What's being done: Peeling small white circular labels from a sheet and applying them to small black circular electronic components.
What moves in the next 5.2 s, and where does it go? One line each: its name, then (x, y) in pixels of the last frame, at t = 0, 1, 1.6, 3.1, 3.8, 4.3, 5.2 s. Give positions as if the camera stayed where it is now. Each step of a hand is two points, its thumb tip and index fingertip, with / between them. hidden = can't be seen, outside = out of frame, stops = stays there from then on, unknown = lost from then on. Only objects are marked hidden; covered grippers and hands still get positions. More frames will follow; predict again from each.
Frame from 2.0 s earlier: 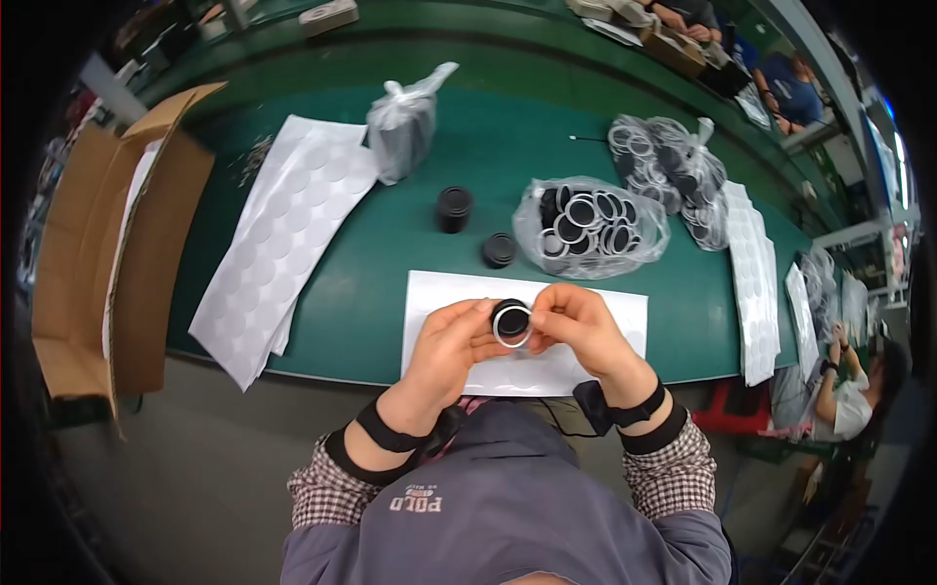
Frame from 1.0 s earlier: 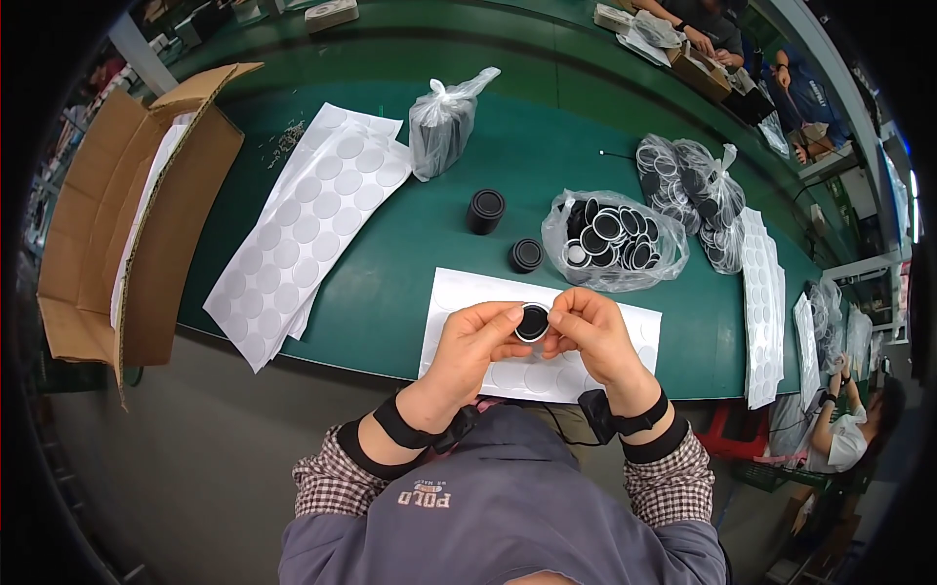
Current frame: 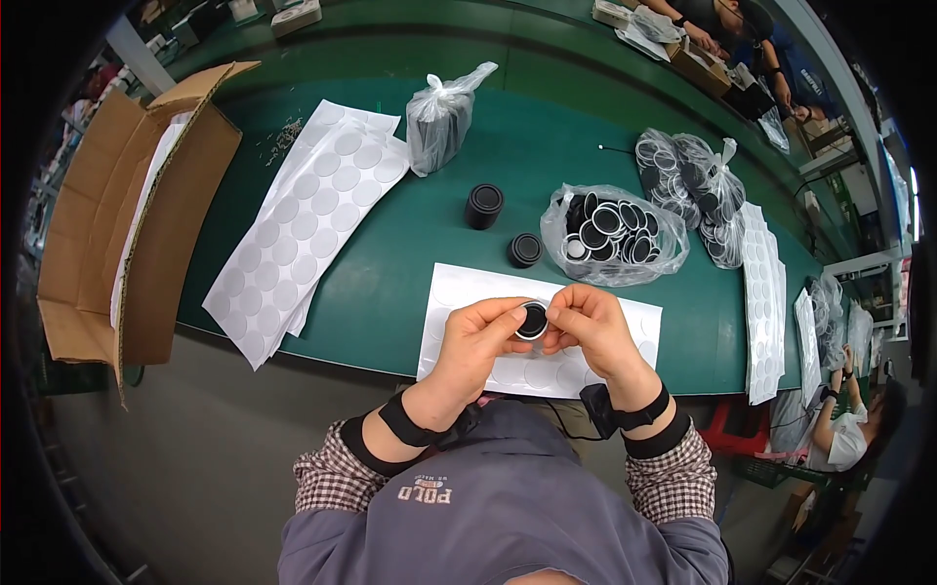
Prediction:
black round disc component: (530, 319) (513, 336) (509, 336) (531, 354) (534, 359) (535, 360) (549, 338)
white ring label: (530, 320) (512, 337) (507, 337) (531, 355) (534, 361) (535, 361) (549, 339)
left hand: (518, 312)/(532, 307) (512, 319)/(509, 316) (498, 311)/(509, 311) (521, 334)/(525, 338) (527, 344)/(530, 346) (526, 342)/(529, 346) (530, 331)/(536, 335)
right hand: (551, 308)/(552, 314) (531, 331)/(530, 335) (514, 321)/(521, 331) (539, 337)/(538, 342) (547, 344)/(544, 351) (549, 346)/(546, 353) (568, 326)/(560, 327)

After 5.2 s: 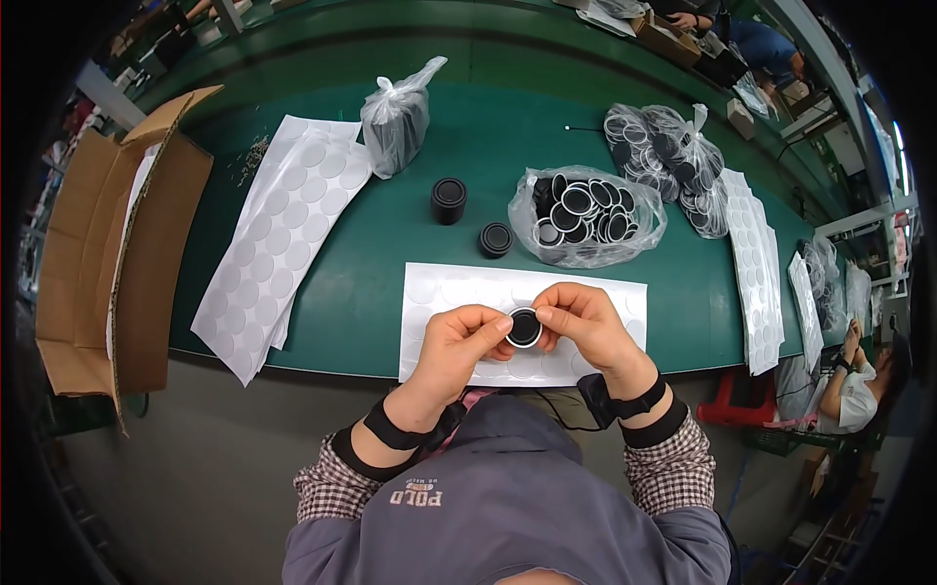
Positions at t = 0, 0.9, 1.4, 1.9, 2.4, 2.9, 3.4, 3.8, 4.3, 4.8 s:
black round disc component: (523, 326) (520, 315) (520, 309) (514, 302) (515, 314) (522, 313) (524, 308) (525, 302) (556, 267) hidden
white ring label: (523, 328) (520, 315) (520, 309) (514, 302) (515, 314) (522, 313) (524, 308) (525, 302) (556, 267) hidden
left hand: (502, 322)/(510, 325) (499, 321)/(508, 332) (502, 322)/(511, 329) (505, 324)/(513, 330) (520, 335)/(524, 332) (527, 332)/(530, 329) (519, 328)/(524, 330) (520, 324)/(523, 328) (521, 306)/(528, 298) (492, 286)/(481, 250)
right hand: (541, 312)/(533, 314) (541, 309)/(532, 298) (540, 313)/(533, 288) (532, 322)/(529, 284) (526, 333)/(522, 291) (539, 329)/(536, 292) (537, 322)/(533, 285) (541, 318)/(536, 282) (573, 281)/(569, 249) (588, 228)/(590, 212)

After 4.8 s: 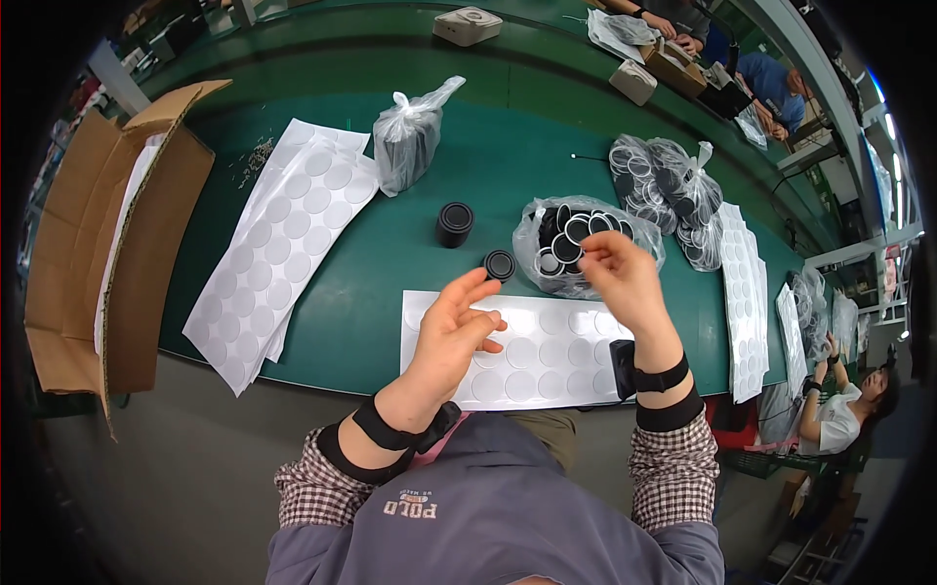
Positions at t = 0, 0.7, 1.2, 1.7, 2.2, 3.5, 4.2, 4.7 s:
black round disc component: (499, 263) (493, 261) (485, 261) (500, 287) (492, 325) (520, 390) (517, 389) (512, 373)
left hand: (494, 313)/(484, 275) (491, 318)/(468, 267) (495, 319)/(471, 268) (488, 300)/(492, 292) (479, 329)/(481, 319) (511, 390)/(513, 382) (509, 391)/(511, 381) (507, 377)/(507, 371)
right hand: (590, 259)/(592, 244) (499, 274)/(504, 267) (494, 269)/(498, 267) (519, 305)/(521, 299) (544, 343)/(548, 335) (541, 341)/(547, 338) (542, 351)/(550, 349) (559, 350)/(564, 351)

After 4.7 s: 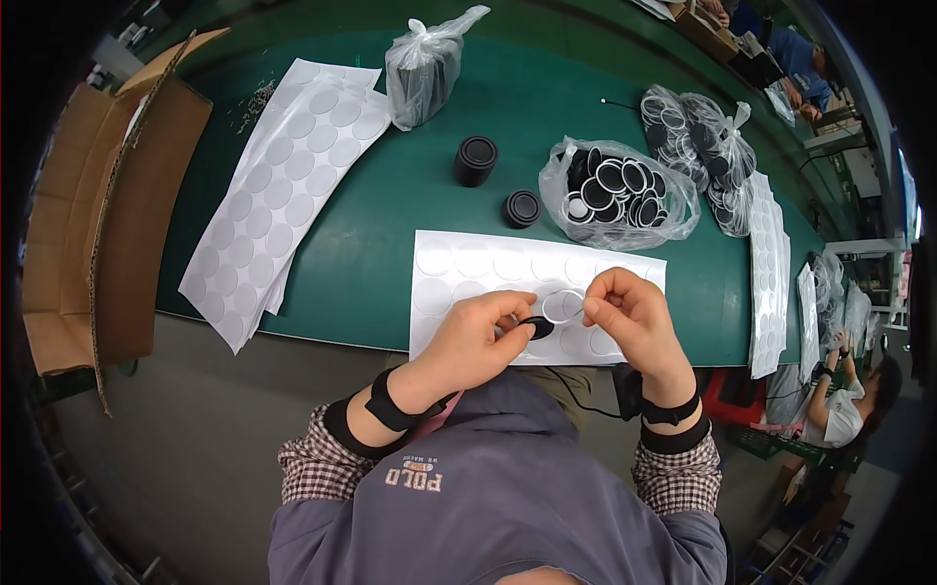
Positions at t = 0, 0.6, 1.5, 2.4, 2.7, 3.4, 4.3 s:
black round disc component: (534, 328) (533, 305) (531, 303) (524, 306) (518, 313) (520, 315) (527, 319)
white ring label: (562, 306) (537, 311) (531, 307) (524, 307) (518, 315) (520, 316) (527, 322)
left hand: (528, 332)/(528, 325) (511, 288)/(534, 290) (511, 290)/(533, 288) (512, 295)/(529, 290) (517, 306)/(530, 299) (527, 309)/(532, 300) (516, 300)/(524, 304)
right hand: (587, 305)/(592, 306) (564, 298)/(565, 306) unknown

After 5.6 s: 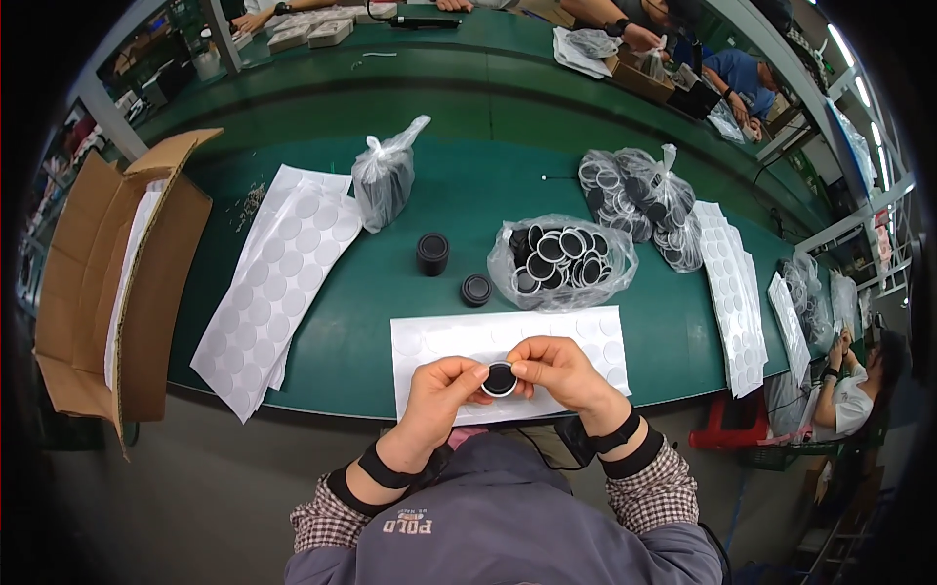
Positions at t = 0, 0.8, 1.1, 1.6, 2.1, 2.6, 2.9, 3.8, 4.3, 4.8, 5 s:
right hand: (517, 364)/(509, 366) (522, 355)/(514, 358) (522, 354)/(514, 357) (523, 355)/(515, 356) (524, 364)/(514, 355) (520, 369)/(510, 352) stops

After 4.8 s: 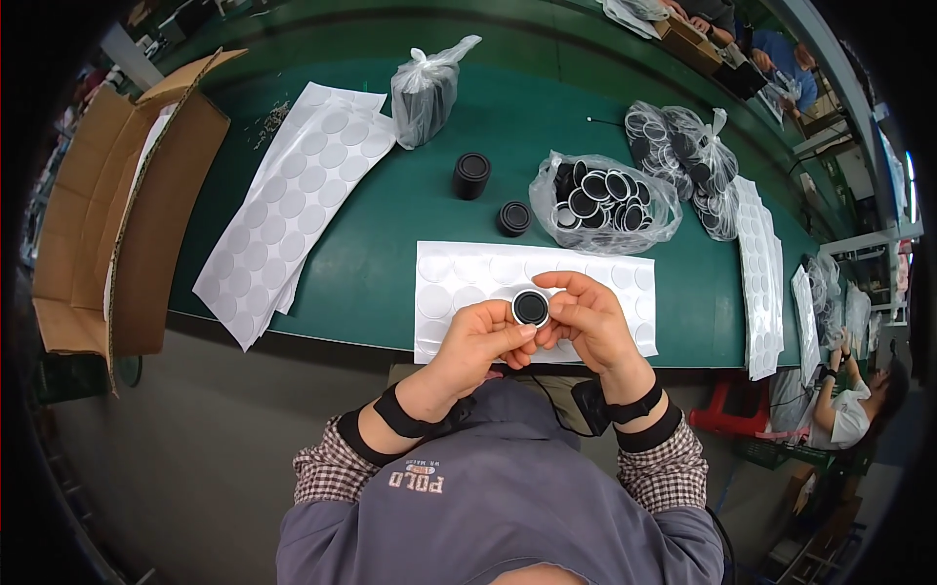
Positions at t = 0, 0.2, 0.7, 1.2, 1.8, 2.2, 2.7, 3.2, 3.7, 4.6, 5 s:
black round disc component: (530, 307) (530, 310) (520, 301) (524, 308) (527, 314) (521, 313) (524, 327) (520, 321) (531, 317) (526, 327) (533, 328)
white ring label: (530, 307) (530, 310) (520, 301) (524, 308) (527, 314) (521, 313) (524, 327) (520, 321) (531, 317) (526, 327) (533, 328)
left hand: (528, 323)/(530, 330) (528, 325)/(531, 332) (519, 320)/(521, 327) (521, 326)/(523, 330) (525, 331)/(525, 332) (520, 331)/(521, 328) (516, 347)/(519, 340) (515, 343)/(517, 337) (528, 335)/(529, 329) (520, 343)/(524, 338) (528, 348)/(529, 345)
right hand: (555, 303)/(538, 285) (554, 301)/(540, 283) (537, 310)/(534, 278) (538, 310)/(533, 280) (543, 305)/(532, 287) (532, 309)/(522, 295) (814, 261)/(823, 246) (857, 277)/(865, 279) (865, 281)/(872, 283) (759, 316)/(761, 261) (750, 322)/(753, 265)

